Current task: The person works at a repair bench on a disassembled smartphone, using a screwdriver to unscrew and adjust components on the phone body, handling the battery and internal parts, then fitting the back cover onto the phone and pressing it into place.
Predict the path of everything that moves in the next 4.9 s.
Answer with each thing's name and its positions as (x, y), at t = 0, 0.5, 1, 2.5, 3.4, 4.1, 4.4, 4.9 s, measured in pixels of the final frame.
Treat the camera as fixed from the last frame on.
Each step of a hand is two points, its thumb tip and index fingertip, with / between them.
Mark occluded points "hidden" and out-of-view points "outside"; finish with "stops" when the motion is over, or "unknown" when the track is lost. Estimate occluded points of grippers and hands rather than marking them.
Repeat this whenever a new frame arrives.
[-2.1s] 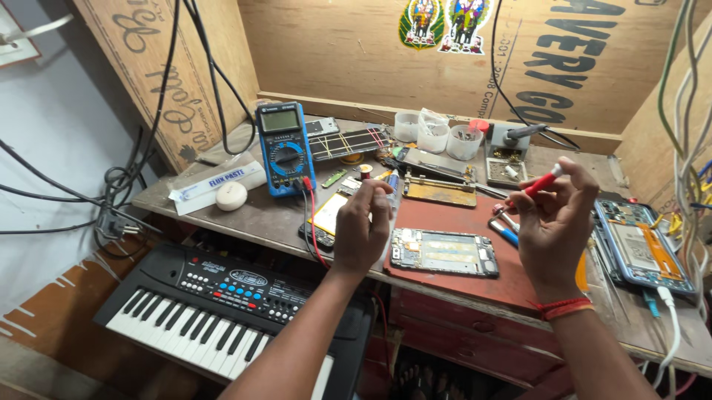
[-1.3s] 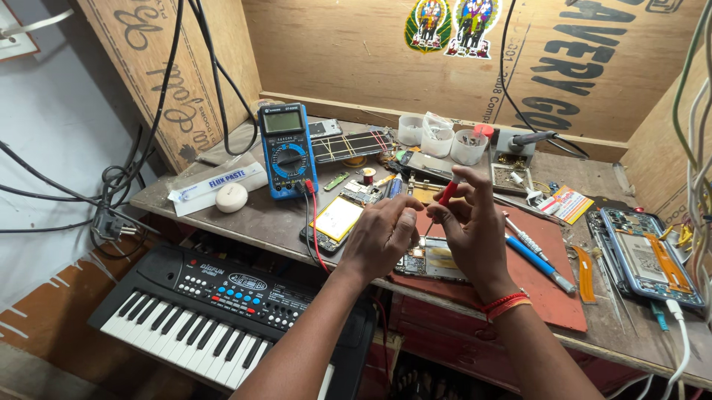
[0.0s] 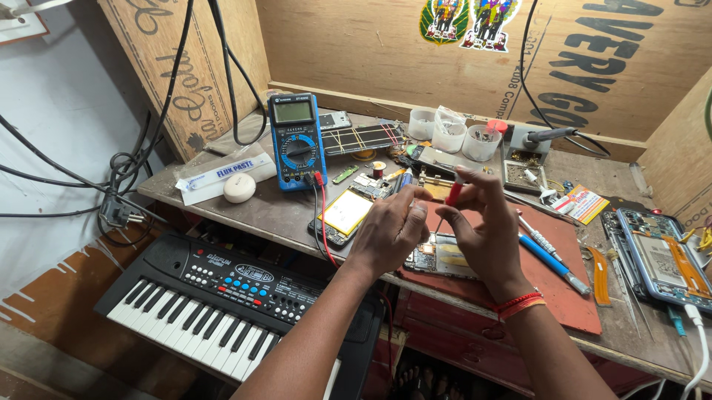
red precision screwdriver: (452, 198) (455, 196) (451, 200) (458, 198) (456, 195) (455, 195) (451, 195) (530, 167)
right hand: (438, 209)/(458, 168) (442, 211)/(463, 171) (444, 218)/(456, 174) (453, 210)/(466, 171) (448, 207)/(462, 168) (450, 209)/(461, 168) (445, 208)/(456, 166) (518, 180)/(554, 136)

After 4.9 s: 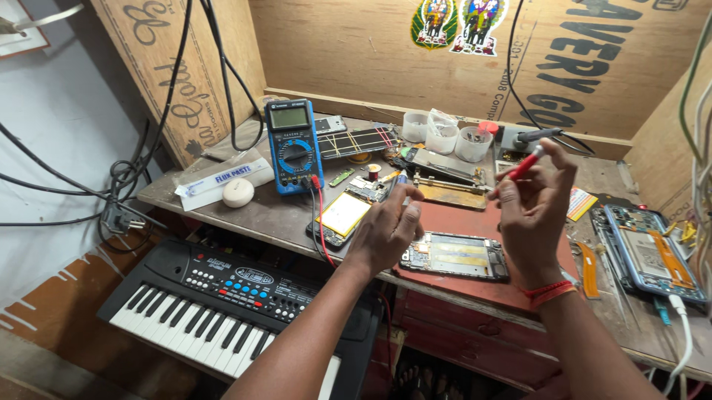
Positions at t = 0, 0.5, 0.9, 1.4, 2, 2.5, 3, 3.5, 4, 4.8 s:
red precision screwdriver: (518, 171) (596, 187) (594, 188) (532, 194) (567, 202) (618, 211) (515, 213) (522, 214) (526, 212) (530, 210)
left hand: (418, 204)/(419, 200) (414, 210)/(414, 203) (404, 221)/(405, 226) (407, 217)/(402, 226) (406, 218)/(392, 238) (410, 235)/(388, 246) (410, 234)/(388, 248) (403, 228)/(388, 246) stops
right hand: (507, 183)/(539, 142) (581, 194)/(638, 172) (581, 192)/(643, 169) (526, 193)/(531, 178) (556, 184)/(551, 185) (620, 191)/(617, 184) (498, 199)/(499, 192) (508, 197)/(506, 194) (507, 196)/(507, 194) (514, 194)/(512, 192)

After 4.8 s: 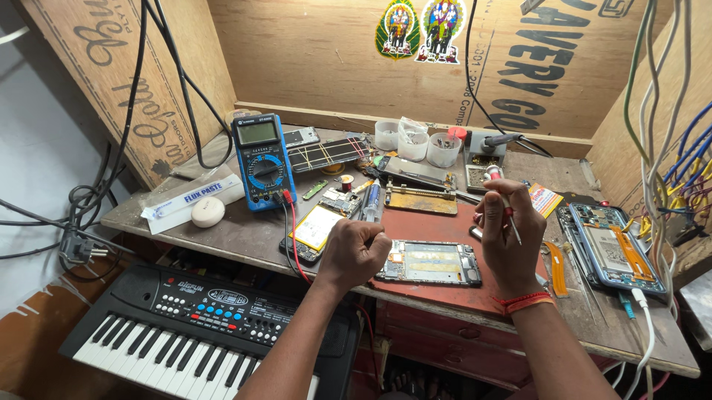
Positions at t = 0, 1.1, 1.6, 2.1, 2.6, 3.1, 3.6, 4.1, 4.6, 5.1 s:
red precision screwdriver: (506, 207) (505, 203) (451, 161) (445, 154) (456, 102) (470, 72) (464, 115) (500, 224) (500, 239) (484, 246)
thin silver phone panel with flex cable: (417, 171) (417, 171) (417, 171) (412, 169) (439, 154) (434, 166) (405, 204) (410, 226) stops
left hand: (381, 235)/(365, 256) (378, 238)/(369, 255) (377, 237)/(367, 253) (375, 236)/(366, 252) (373, 233)/(364, 246) (381, 230)/(364, 209) (378, 225)/(382, 208) (362, 239)/(386, 205) (366, 238)/(386, 204) (360, 236)/(386, 209)
right hand: (489, 192)/(487, 190) (482, 192)/(481, 180) (434, 176)/(435, 162) (433, 164)/(428, 149) (440, 123)/(439, 109) (446, 98)/(445, 82) (435, 141)/(434, 124) (465, 225)/(462, 216) (465, 254)/(463, 236) (454, 263)/(451, 247)

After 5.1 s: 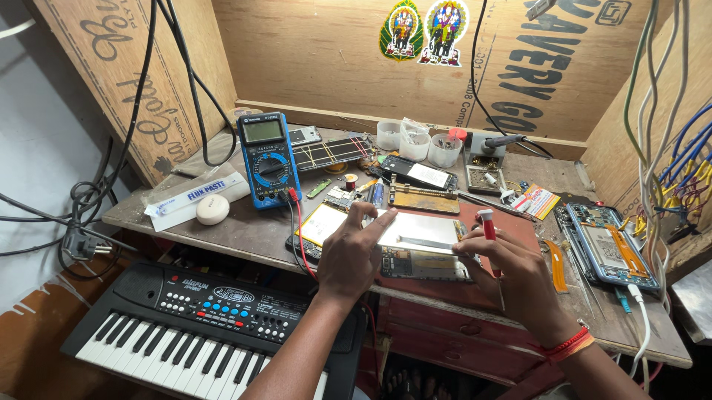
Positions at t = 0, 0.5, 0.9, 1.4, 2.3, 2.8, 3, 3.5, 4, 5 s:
red precision screwdriver: (492, 247) (521, 235) (508, 238) (504, 236) (470, 251) (469, 238) (482, 250) (517, 200) (483, 197) (495, 180)
opened smartphone frame: (432, 264) (432, 264) (432, 264) (432, 264) (433, 261) (436, 270) (448, 286) (465, 189) (448, 188) (420, 224)
thin silver phone panel with flex cable: (421, 232) (433, 228) (425, 231) (420, 228) (421, 218) (420, 214) (427, 218) (442, 254) stops
left hand: (369, 236)/(394, 210) (400, 230)/(383, 211) (393, 230)/(377, 219) (386, 231)/(377, 219) (384, 221)/(371, 219) (384, 222)/(372, 220) (386, 224)/(375, 221) (405, 270)/(394, 247) (419, 265)/(402, 224) (426, 262)/(391, 197)
right hand: (462, 263)/(460, 247) (479, 237)/(492, 228) (470, 248)/(477, 239) (463, 256)/(471, 235) (454, 290)/(447, 249) (462, 299)/(452, 248) (475, 319)/(463, 264) (478, 234)/(486, 180) (464, 219)/(457, 181) (440, 237)/(466, 188)

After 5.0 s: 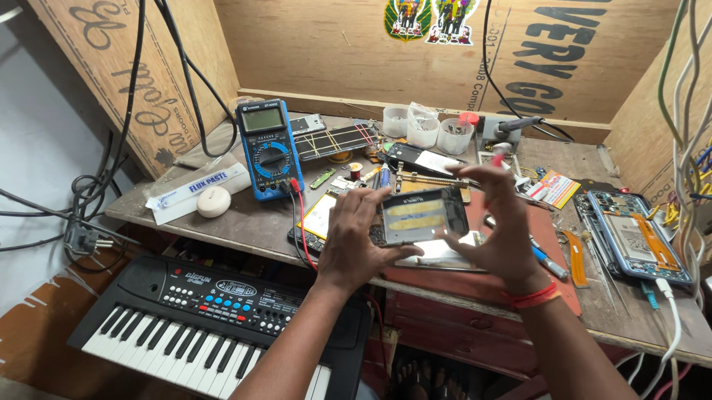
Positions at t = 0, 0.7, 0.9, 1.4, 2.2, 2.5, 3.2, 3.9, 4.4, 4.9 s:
red precision screwdriver: (496, 169) (500, 239) (495, 239) (505, 234) (510, 229) (514, 228) (513, 229) (490, 228) stops
opened smartphone frame: (418, 216) (414, 213) (417, 220) (419, 222) (416, 219) (414, 216) (418, 223) (434, 244) stops
left hand: (424, 255)/(388, 188) (422, 252)/(384, 192) (423, 257)/(389, 198) (423, 259)/(395, 199) (422, 252)/(392, 199) (420, 248)/(386, 198) (424, 254)/(393, 207) (432, 282)/(403, 221) (430, 281)/(403, 220) (426, 281)/(402, 218)
right hand: (438, 229)/(465, 177) (468, 270)/(474, 250) (465, 271)/(470, 253) (471, 260)/(478, 246) (476, 255)/(482, 240) (477, 253)/(484, 239) (477, 254)/(485, 238) (459, 273)/(461, 230) (465, 274)/(467, 227) (468, 271)/(468, 218)

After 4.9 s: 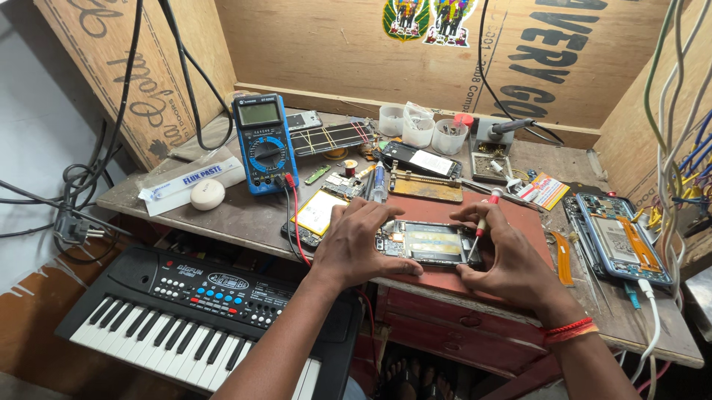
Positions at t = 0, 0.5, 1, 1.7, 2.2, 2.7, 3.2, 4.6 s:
red precision screwdriver: (483, 224) (481, 228) (478, 230) (477, 230) (479, 231) (479, 232) (480, 231) (522, 226)
left hand: (418, 278)/(397, 216) (420, 278)/(398, 214) (383, 221)/(384, 206) (381, 231)/(387, 222) (390, 266)/(407, 255) (390, 263)/(405, 258) (391, 263)/(405, 259) (396, 271)/(401, 236)
right hand: (459, 269)/(461, 217) (461, 267)/(462, 219) (461, 268)/(459, 220) (457, 271)/(456, 223) (457, 268)/(454, 229) (458, 266)/(453, 229) (459, 265)/(454, 228) (508, 221)/(498, 223)

